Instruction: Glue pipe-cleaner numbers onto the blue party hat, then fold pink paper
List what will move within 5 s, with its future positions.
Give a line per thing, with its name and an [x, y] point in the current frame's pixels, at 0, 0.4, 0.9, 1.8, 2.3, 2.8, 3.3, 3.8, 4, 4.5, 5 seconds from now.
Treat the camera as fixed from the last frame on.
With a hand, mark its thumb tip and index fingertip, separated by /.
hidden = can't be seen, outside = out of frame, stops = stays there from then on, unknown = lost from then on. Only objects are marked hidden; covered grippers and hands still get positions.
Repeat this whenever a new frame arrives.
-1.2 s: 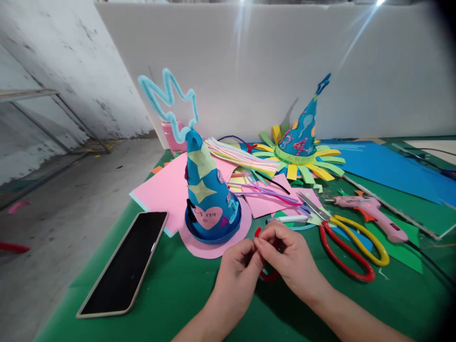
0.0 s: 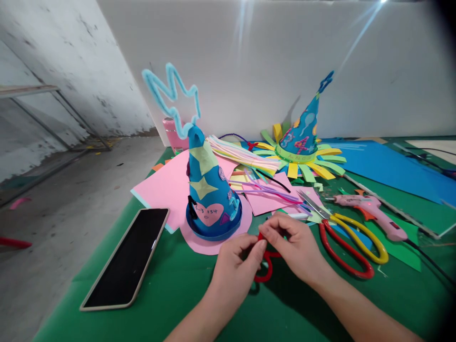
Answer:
red pipe cleaner: [266, 259] [268, 253] [267, 255] [257, 242] [256, 252] [260, 262] [261, 262] [260, 260] [263, 260] [266, 266] [265, 269]
left hand: [264, 245]/[266, 263] [268, 245]/[268, 267] [266, 247]/[267, 268] [257, 235]/[261, 243] [257, 236]/[256, 240] [264, 244]/[262, 254] [264, 245]/[260, 256] [264, 243]/[264, 250] [262, 240]/[263, 249] [264, 242]/[260, 254] [265, 245]/[260, 256]
right hand: [262, 229]/[265, 240] [272, 221]/[266, 225] [263, 229]/[267, 238] [261, 236]/[266, 251] [263, 236]/[261, 239] [261, 235]/[262, 245] [261, 236]/[262, 247] [264, 228]/[261, 241] [264, 228]/[261, 242] [265, 233]/[265, 247] [265, 235]/[264, 249]

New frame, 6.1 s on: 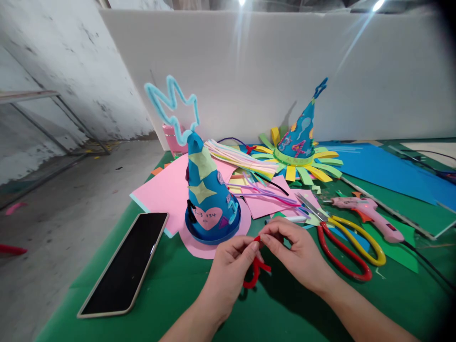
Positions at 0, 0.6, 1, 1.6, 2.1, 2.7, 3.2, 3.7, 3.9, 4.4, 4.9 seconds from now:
red pipe cleaner: [256, 263] [264, 257] [254, 239] [256, 239] [262, 251] [262, 259] [266, 261] [259, 253] [259, 254] [256, 262] [252, 262]
left hand: [262, 243]/[263, 255] [263, 245]/[269, 255] [252, 235]/[258, 243] [253, 237]/[254, 246] [262, 248]/[259, 258] [265, 250]/[263, 263] [262, 257]/[262, 270] [255, 249]/[255, 262] [260, 246]/[255, 260] [259, 244]/[261, 258] [247, 245]/[254, 254]
right hand: [264, 237]/[262, 243] [266, 227]/[264, 234] [262, 236]/[269, 250] [264, 235]/[270, 248] [271, 234]/[259, 227] [266, 242]/[257, 243] [259, 241]/[271, 255] [253, 225]/[261, 244] [258, 233]/[255, 237] [260, 238]/[258, 244] [251, 242]/[255, 249]

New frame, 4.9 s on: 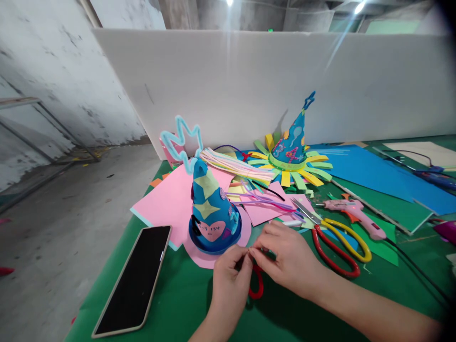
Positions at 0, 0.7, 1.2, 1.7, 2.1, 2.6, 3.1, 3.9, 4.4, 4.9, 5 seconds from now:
red pipe cleaner: [256, 271] [261, 265] [258, 263] [264, 262] [268, 264] [263, 255] [261, 251] stops
scissors with red and yellow handles: [321, 227] [321, 227] [321, 227] [321, 227] [321, 227] [321, 227] [321, 227] [321, 227] [334, 229] [322, 267] [319, 279]
left hand: [251, 255]/[258, 262] [259, 253]/[262, 258] [255, 251]/[259, 259] [264, 253]/[265, 265] [267, 255]/[270, 269] [261, 251]/[261, 263] [261, 250]/[261, 262] [257, 248]/[258, 255] [260, 252]/[260, 259] [261, 253]/[258, 263] [260, 253]/[257, 264]
right hand: [255, 252]/[259, 258] [260, 242]/[260, 251] [257, 243]/[261, 251] [271, 228]/[265, 237] [264, 240]/[270, 250] [278, 228]/[281, 240] [268, 247]/[272, 256] [348, 246]/[343, 233] [350, 244]/[347, 239] unknown

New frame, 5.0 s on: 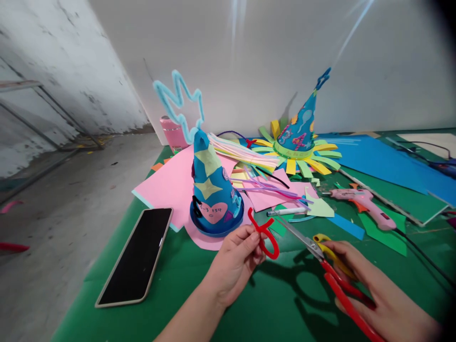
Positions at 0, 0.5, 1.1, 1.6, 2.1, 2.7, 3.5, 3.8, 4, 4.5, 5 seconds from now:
red pipe cleaner: [261, 230] [270, 242] [265, 242] [265, 243] [265, 246] [264, 247] [262, 246] [264, 246] [268, 249] [268, 244] [272, 248]
scissors with red and yellow handles: [325, 260] [314, 269] [315, 271] [313, 268] [311, 270] [307, 269] [308, 269] [311, 272] [314, 275] [329, 248] [330, 218]
left hand: [262, 234]/[259, 244] [269, 243]/[265, 249] [269, 244]/[268, 254] [260, 247]/[268, 255] [265, 250]/[269, 255] [261, 249]/[267, 253] [261, 249]/[266, 252] [262, 253]/[265, 257] [266, 254]/[270, 260] [268, 247]/[265, 258] [274, 249]/[267, 261]
right hand: [332, 289]/[324, 247] [324, 297]/[312, 254] [323, 292]/[313, 252] [319, 289]/[311, 250] [317, 287]/[307, 248] [312, 287]/[300, 251] [314, 287]/[307, 267] [316, 293]/[312, 280] [319, 295]/[315, 280] [332, 260]/[324, 245] [316, 239]/[308, 228]

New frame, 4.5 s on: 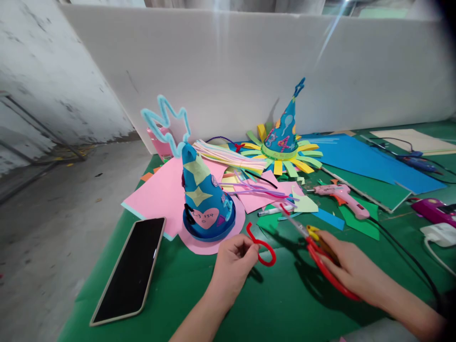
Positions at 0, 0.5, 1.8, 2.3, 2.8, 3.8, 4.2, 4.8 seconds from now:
red pipe cleaner: [259, 243] [262, 247] [256, 246] [250, 240] [252, 241] [255, 230] stops
scissors with red and yellow handles: [312, 241] [311, 214] stops
left hand: [259, 247]/[256, 257] [264, 247]/[258, 260] [258, 243]/[252, 251] [253, 237]/[247, 247] [255, 238]/[250, 249] [259, 245]/[252, 255] [259, 242]/[250, 253] [256, 239]/[250, 251]
right hand: [317, 252]/[310, 239] [300, 235]/[294, 225] [259, 251]/[268, 255] [259, 267]/[258, 268] [259, 269]/[258, 269] [262, 257]/[262, 258] [266, 253]/[262, 247] [260, 255]/[256, 231]

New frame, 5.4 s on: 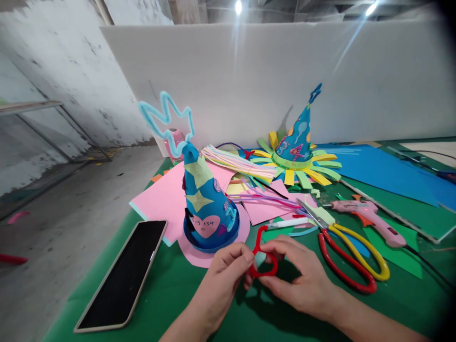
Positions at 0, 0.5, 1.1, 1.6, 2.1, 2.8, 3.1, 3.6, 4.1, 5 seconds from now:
red pipe cleaner: [261, 250] [258, 248] [255, 255] [261, 271] [263, 271] [254, 256] [256, 253] [254, 256] [255, 251] [266, 250]
left hand: [257, 255]/[253, 270] [256, 254]/[252, 271] [256, 251]/[253, 263] [264, 262]/[256, 274] [267, 262]/[259, 275] [255, 250]/[252, 264] [253, 249]/[252, 262] [254, 252]/[249, 264] [252, 246]/[254, 264] [275, 269]/[273, 279]
right hand: [264, 280]/[262, 255] [261, 281]/[259, 245] [262, 291]/[259, 259] [271, 257]/[257, 248] [268, 256]/[258, 249] [259, 260]/[264, 275] [261, 256]/[265, 271] [260, 262]/[265, 273] [261, 256]/[268, 268] [267, 240]/[267, 244]

